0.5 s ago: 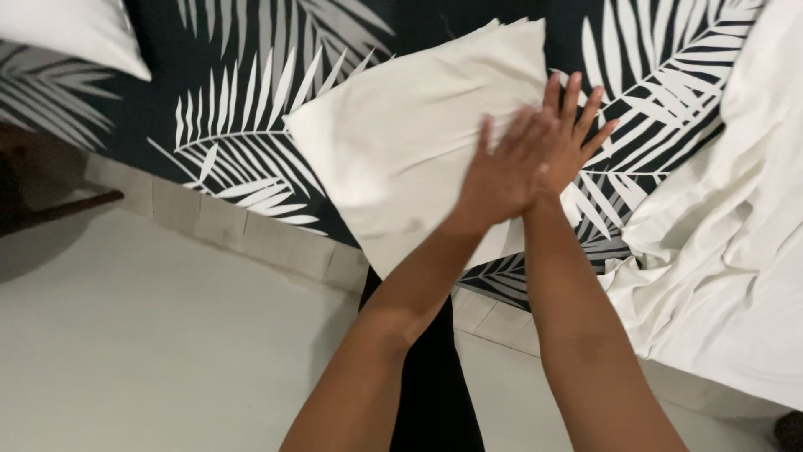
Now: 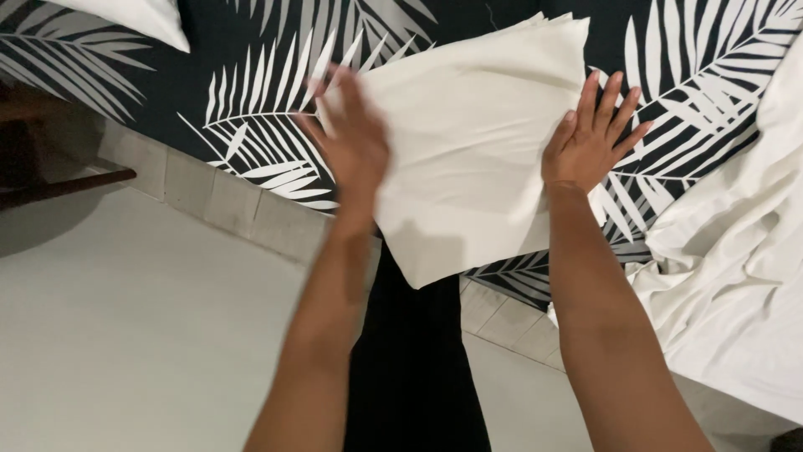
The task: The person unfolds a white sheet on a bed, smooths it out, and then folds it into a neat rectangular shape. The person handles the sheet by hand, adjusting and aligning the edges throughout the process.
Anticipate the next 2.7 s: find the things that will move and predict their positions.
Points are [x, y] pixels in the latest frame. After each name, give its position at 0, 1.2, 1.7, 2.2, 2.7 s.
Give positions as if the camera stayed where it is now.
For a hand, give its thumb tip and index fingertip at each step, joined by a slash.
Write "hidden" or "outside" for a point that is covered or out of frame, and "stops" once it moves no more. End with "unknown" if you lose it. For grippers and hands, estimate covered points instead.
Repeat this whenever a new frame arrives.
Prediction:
folded cream-white sheet: [464, 144] [465, 154] [463, 147] [486, 158] [649, 121]
left hand: [385, 117]/[363, 78] [539, 131]/[576, 102] [515, 186]/[541, 147] [497, 102]/[469, 59] [518, 25]/outside
right hand: [577, 110]/[596, 71] [520, 177]/[564, 146] [516, 179]/[557, 148] [530, 224]/[533, 221] [745, 236]/[801, 208]

